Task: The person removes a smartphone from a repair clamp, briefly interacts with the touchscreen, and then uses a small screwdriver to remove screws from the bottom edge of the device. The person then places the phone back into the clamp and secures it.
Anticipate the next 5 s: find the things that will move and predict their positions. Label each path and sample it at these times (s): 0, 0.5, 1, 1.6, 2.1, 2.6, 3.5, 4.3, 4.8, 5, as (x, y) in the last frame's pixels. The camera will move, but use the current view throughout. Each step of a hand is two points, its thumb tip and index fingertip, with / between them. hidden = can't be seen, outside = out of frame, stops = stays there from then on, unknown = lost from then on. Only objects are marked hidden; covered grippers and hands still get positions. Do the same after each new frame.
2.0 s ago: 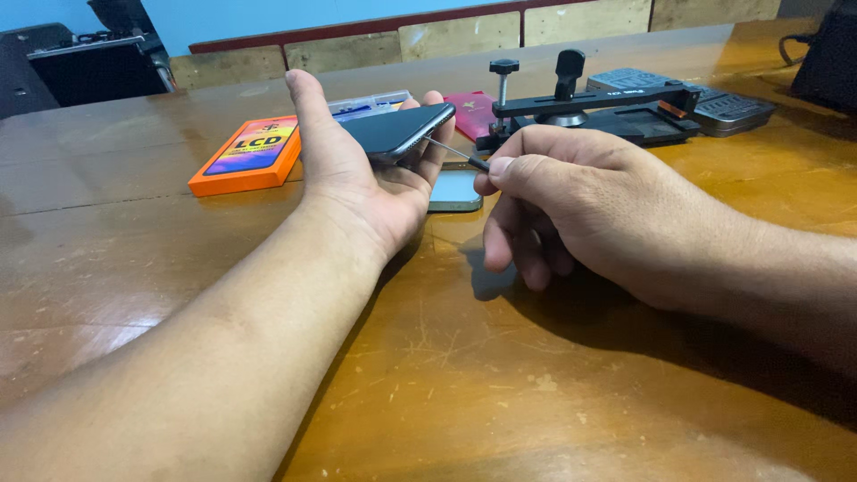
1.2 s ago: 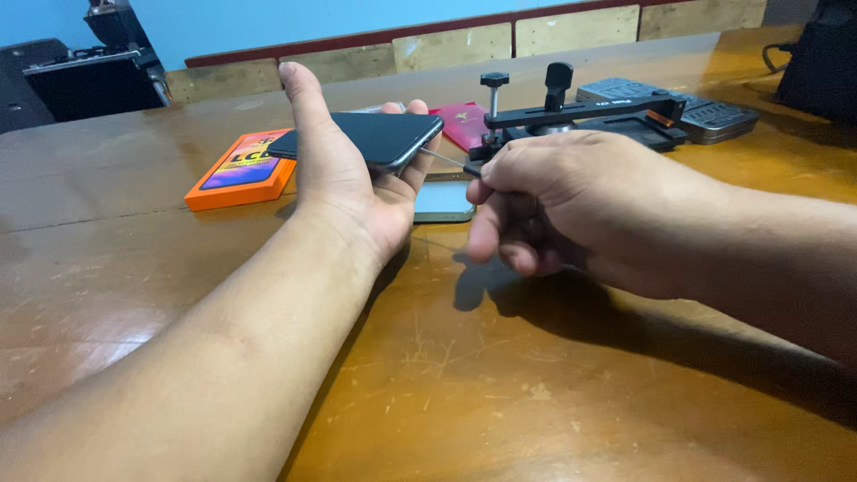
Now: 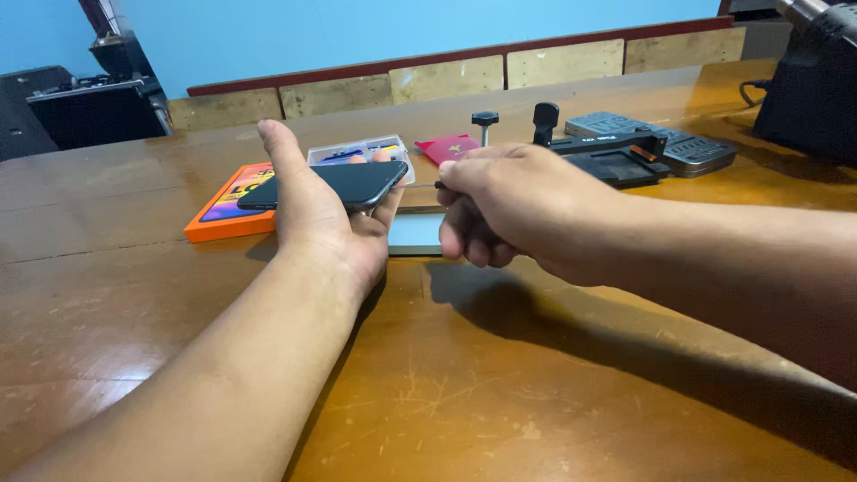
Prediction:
small precision screwdriver: (439, 185) (436, 182) (433, 182) (426, 178) (425, 175) (429, 175) stops

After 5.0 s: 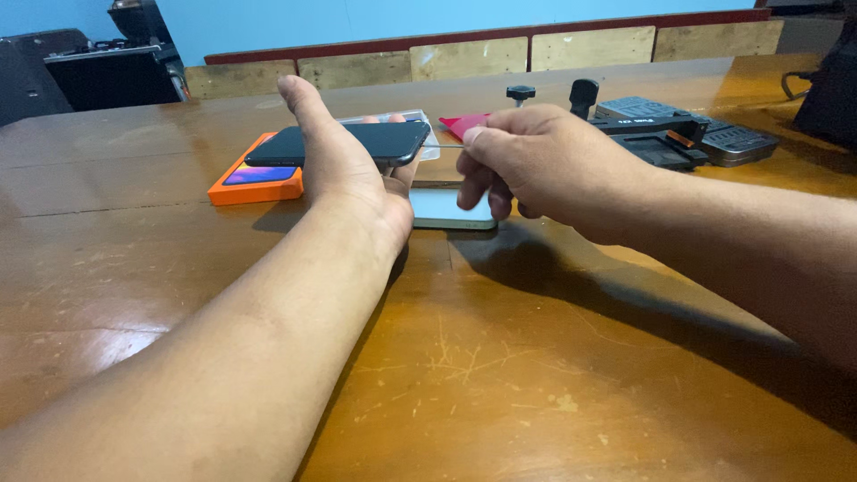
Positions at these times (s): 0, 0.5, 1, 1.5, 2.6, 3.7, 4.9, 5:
small precision screwdriver: (461, 146) (444, 155) (443, 152) (449, 153) (497, 171) (496, 121) (455, 156) (455, 157)
left hand: (273, 77)/(357, 120) (300, 70)/(377, 119) (296, 67)/(376, 117) (299, 71)/(377, 121) (305, 72)/(376, 117) (280, 92)/(360, 126) (269, 97)/(359, 127) (270, 97)/(362, 125)
right hand: (468, 139)/(463, 178) (446, 151)/(460, 167) (449, 163)/(455, 164) (446, 141)/(458, 160) (446, 151)/(452, 169) (488, 130)/(473, 137) (465, 151)/(431, 152) (468, 155)/(428, 150)

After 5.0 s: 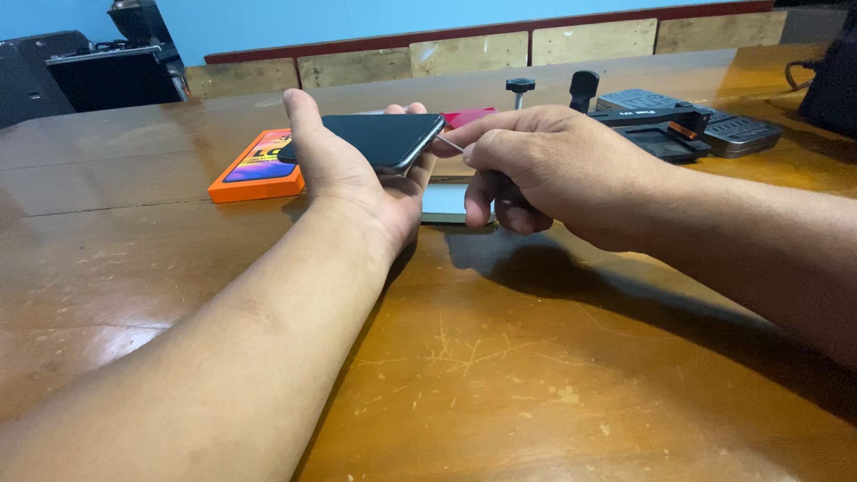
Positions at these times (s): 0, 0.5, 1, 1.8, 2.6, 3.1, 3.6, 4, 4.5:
small precision screwdriver: (461, 149) (456, 147) (460, 149) (451, 139) (448, 137) (491, 98) (486, 157) (480, 166) (479, 166)
left hand: (275, 89)/(367, 118) (276, 91)/(369, 121) (278, 84)/(367, 114) (289, 77)/(362, 111) (286, 82)/(365, 116) (272, 80)/(361, 114) (288, 80)/(376, 111) (294, 82)/(380, 116) (295, 84)/(379, 118)
right hand: (473, 147)/(434, 143) (466, 146)/(433, 140) (475, 150)/(436, 141) (459, 136)/(455, 160) (448, 137)/(455, 155) (502, 118)/(477, 102) (493, 155)/(491, 189) (485, 162)/(480, 191) (482, 158)/(480, 193)

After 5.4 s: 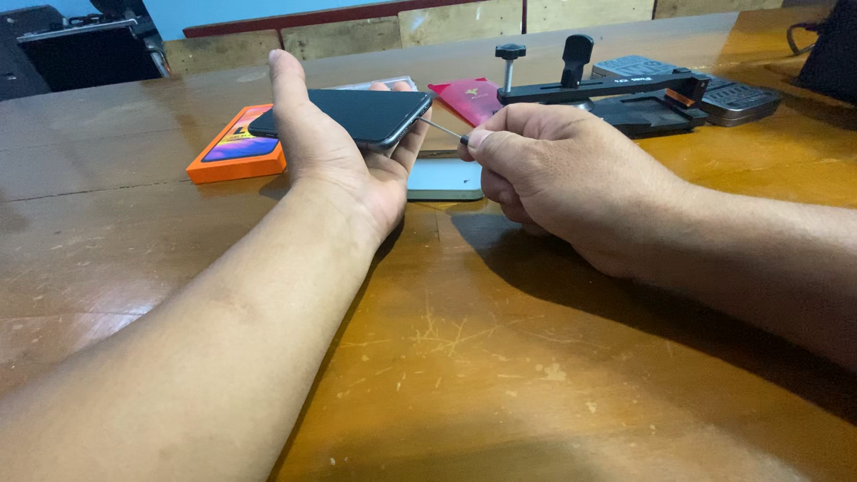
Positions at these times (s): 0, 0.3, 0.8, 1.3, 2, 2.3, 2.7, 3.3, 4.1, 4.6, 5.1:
black smartphone: (349, 115) (350, 115) (350, 115) (350, 117) (353, 112) (353, 114) (355, 115) (368, 114) (374, 113) (374, 114) (362, 108)
small precision screwdriver: (463, 138) (464, 138) (464, 136) (462, 140) (467, 133) (466, 129) (463, 121) (461, 108) (464, 103) (465, 104) (463, 110)
left hand: (263, 55)/(360, 89) (263, 54)/(361, 88) (262, 57)/(361, 90) (265, 52)/(363, 88) (279, 41)/(367, 85) (278, 42)/(368, 85) (271, 53)/(352, 89) (267, 53)/(368, 87) (266, 66)/(373, 92) (267, 65)/(367, 91) (275, 38)/(372, 80)
right hand: (463, 128)/(465, 165) (465, 126)/(466, 167) (468, 126)/(466, 164) (463, 128)/(468, 165) (474, 129)/(472, 160) (468, 121)/(472, 155) (467, 118)/(472, 152) (471, 114)/(477, 131) (472, 106)/(479, 131) (472, 106)/(479, 132) (472, 108)/(486, 143)

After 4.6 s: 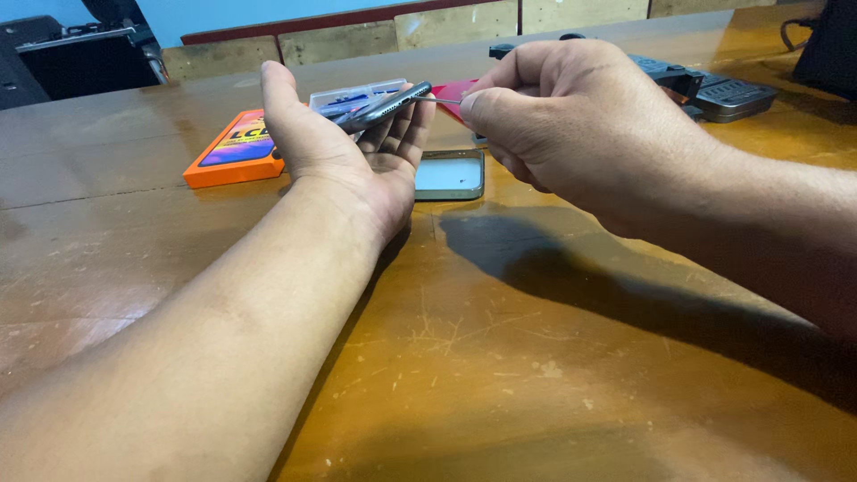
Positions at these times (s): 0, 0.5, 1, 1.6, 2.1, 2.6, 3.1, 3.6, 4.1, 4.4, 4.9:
black smartphone: (368, 114) (356, 108) (352, 106) (356, 106) (367, 103) stops
small precision screwdriver: (458, 102) (457, 108) (458, 107) (465, 105) (463, 108) (467, 109) (465, 108) (461, 111) (456, 109) (495, 120) (459, 104)
left hand: (259, 65)/(361, 90) (267, 38)/(366, 79) (284, 31)/(377, 82) (287, 30)/(381, 80) (306, 21)/(391, 79) (315, 19)/(382, 70) (320, 25)/(380, 71) (317, 23)/(393, 81) (309, 29)/(387, 78) stops
right hand: (465, 104)/(473, 129) (465, 105)/(480, 140) (463, 98)/(478, 146) (472, 115)/(478, 120) (468, 102)/(479, 147) (469, 112)/(482, 131) (473, 105)/(479, 132) (467, 106)/(477, 131) (461, 106)/(467, 122) (459, 100)/(464, 143) (461, 105)/(468, 126)

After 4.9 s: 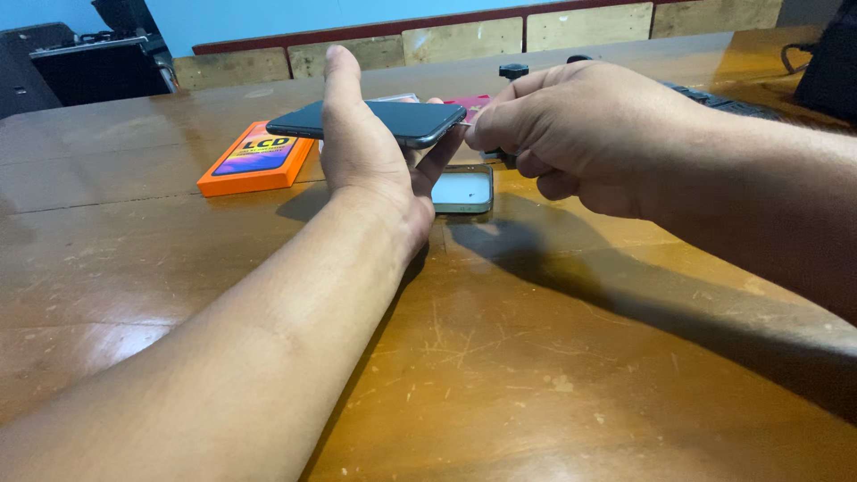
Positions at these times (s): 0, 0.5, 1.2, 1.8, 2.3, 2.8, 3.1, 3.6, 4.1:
black smartphone: (382, 122) (379, 119) (380, 119) (381, 121) (380, 123) (382, 122) (372, 126) (354, 131) (340, 127)
small precision screwdriver: (469, 125) (513, 148) (516, 139) (513, 137) (504, 151) (523, 142) (511, 148) (495, 156) (482, 162)
phone case with pale blue interior: (453, 190) (453, 190) (453, 190) (453, 190) (453, 190) (453, 190) (453, 190) (453, 190) (418, 188)
left hand: (325, 46)/(399, 96) (325, 44)/(399, 96) (326, 44)/(399, 96) (325, 51)/(394, 91) (321, 47)/(395, 93) (329, 44)/(395, 89) (313, 49)/(384, 88) (296, 61)/(357, 102) (274, 57)/(339, 93)
right hand: (470, 126)/(476, 145) (471, 118)/(480, 145) (470, 109)/(479, 143) (467, 119)/(473, 147) (465, 133)/(476, 146) (466, 123)/(469, 137) (463, 127)/(466, 142) (470, 177)/(478, 174) (444, 219)/(486, 173)

